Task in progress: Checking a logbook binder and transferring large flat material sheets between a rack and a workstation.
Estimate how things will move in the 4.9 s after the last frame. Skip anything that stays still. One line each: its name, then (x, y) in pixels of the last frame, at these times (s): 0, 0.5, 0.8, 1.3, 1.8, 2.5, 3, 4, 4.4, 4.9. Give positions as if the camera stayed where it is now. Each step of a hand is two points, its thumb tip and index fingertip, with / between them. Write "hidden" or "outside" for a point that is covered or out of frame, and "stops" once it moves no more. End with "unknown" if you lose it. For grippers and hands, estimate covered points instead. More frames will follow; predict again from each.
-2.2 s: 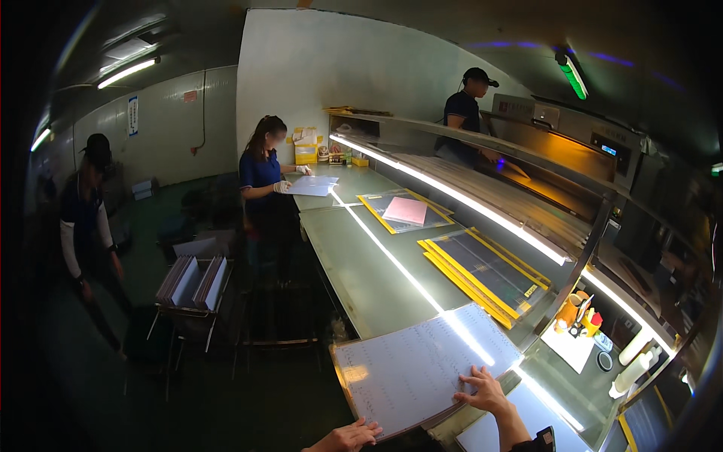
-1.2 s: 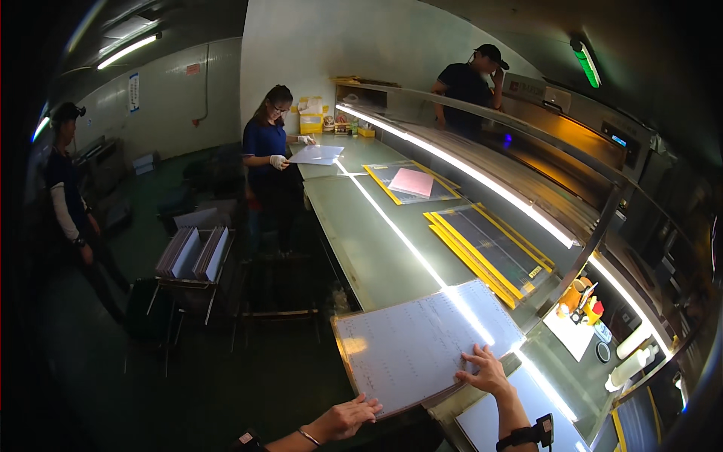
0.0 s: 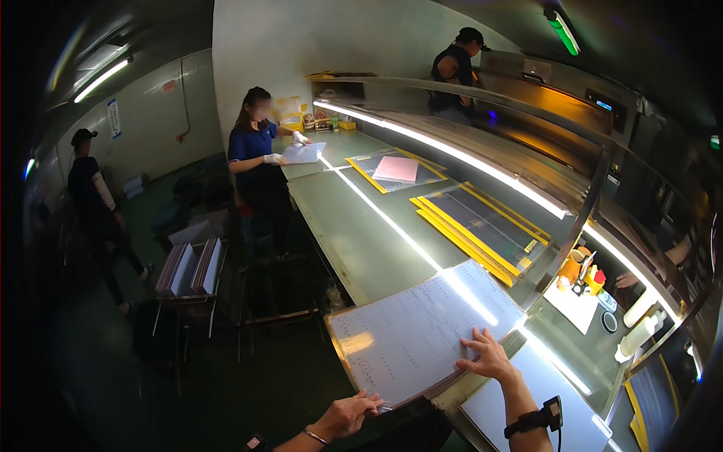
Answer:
clear film with sparse black marks: (423, 334) (425, 334) (427, 333) (424, 328) (454, 181) (527, 203) (494, 219) (574, 368) (553, 422) (551, 434)
left hand: (373, 410)/(372, 406) (369, 400)/(367, 398) (364, 363)/(366, 364) (437, 403)/(437, 394) (426, 349)/(425, 328) (426, 347)/(428, 323) (438, 339)/(430, 320) (440, 322)/(439, 322) (473, 401)/(474, 410) (431, 416)/(419, 424)
right hand: (459, 365)/(464, 341) (455, 370)/(462, 344) (457, 371)/(462, 345) (462, 355)/(459, 349) (518, 237)/(512, 234) (592, 180)/(582, 184) (534, 247)/(533, 255) (621, 398)/(623, 398) outside outside

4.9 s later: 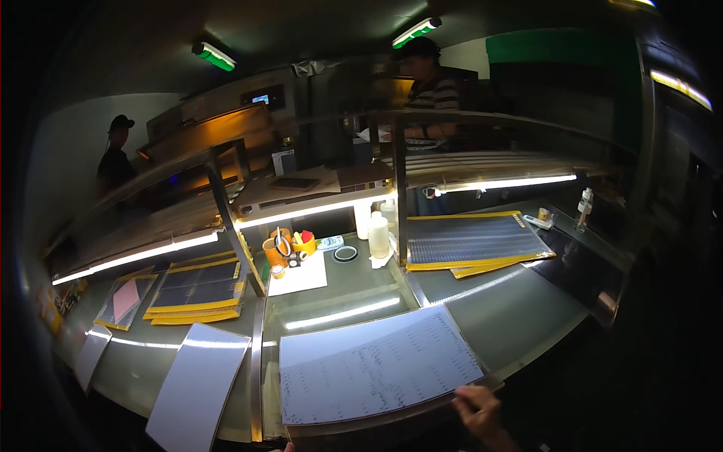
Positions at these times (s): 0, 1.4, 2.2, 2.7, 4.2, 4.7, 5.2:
clear film with sparse black marks: (375, 367) (417, 327) (367, 344) (357, 370) (358, 367) (362, 366) (377, 368)
left hand: (289, 444)/outside (283, 419)/(287, 400) (287, 408)/(288, 408) (296, 404)/(296, 398) (289, 420)/(296, 400) (291, 419)/(298, 397) (283, 429)/(291, 408)
right hand: (458, 405)/(461, 396) (498, 387)/(486, 385) (467, 349)/(471, 347) (476, 342)/(476, 339) (476, 335)/(475, 324) (479, 334)/(478, 323) (447, 317)/(446, 305)

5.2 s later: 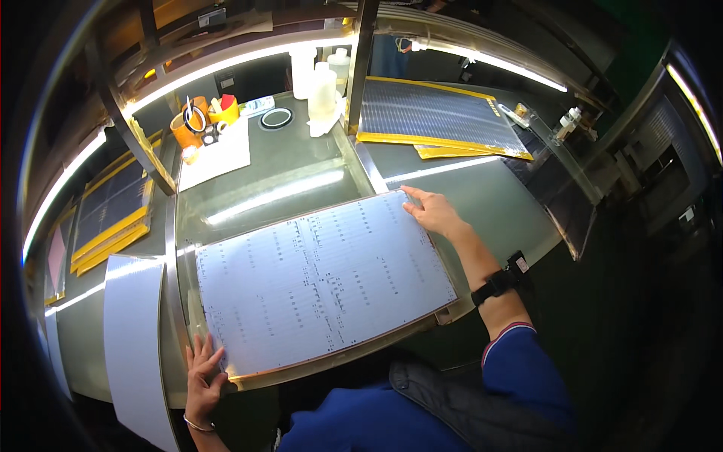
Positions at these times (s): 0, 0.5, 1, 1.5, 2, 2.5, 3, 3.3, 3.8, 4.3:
clear film with sparse black marks: (319, 282) (321, 281) (319, 281) (313, 281) (321, 280) (330, 278) (314, 276) (321, 275) (306, 282) (303, 287)
right hand: (406, 207)/(404, 190) (403, 201)/(401, 188) (400, 204)/(398, 191) (403, 207)/(409, 185) (401, 221)/(411, 191) (447, 303)/(448, 247) (368, 267)/(364, 232) (399, 220)/(410, 194) (456, 273)/(453, 273) (385, 308)/(381, 296)

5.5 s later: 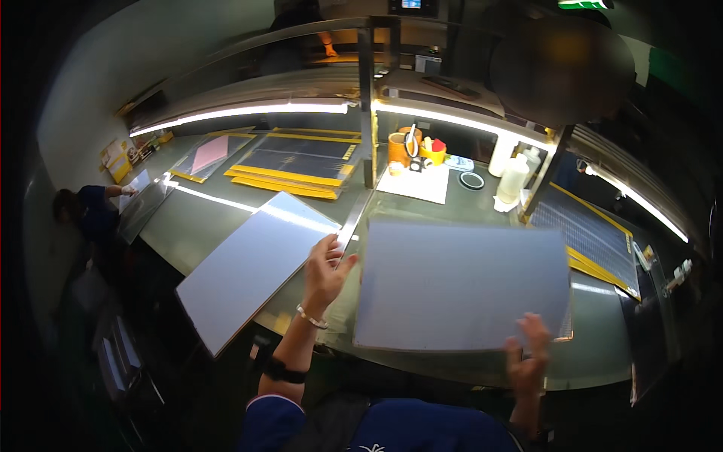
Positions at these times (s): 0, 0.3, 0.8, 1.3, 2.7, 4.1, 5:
large pale blue panel: (254, 266) (254, 266) (248, 265) (356, 319) (598, 447) outside hidden
large pale blue panel: (463, 285) (451, 292) (486, 297) stops
clear film with dense dot pattern: hidden hidden hidden (361, 329) (417, 262) (410, 257) (357, 268)
left hand: (350, 254)/(335, 239) (186, 329)/(169, 340) (199, 339)/(196, 326) (314, 424)/(318, 385) (322, 262)/(320, 255) (356, 258)/(350, 265) (360, 224)/(366, 222)
right hand: (514, 340)/(524, 323) (458, 354)/(467, 330) (437, 347)/(439, 329) (434, 324)/(387, 332) outside outside outside

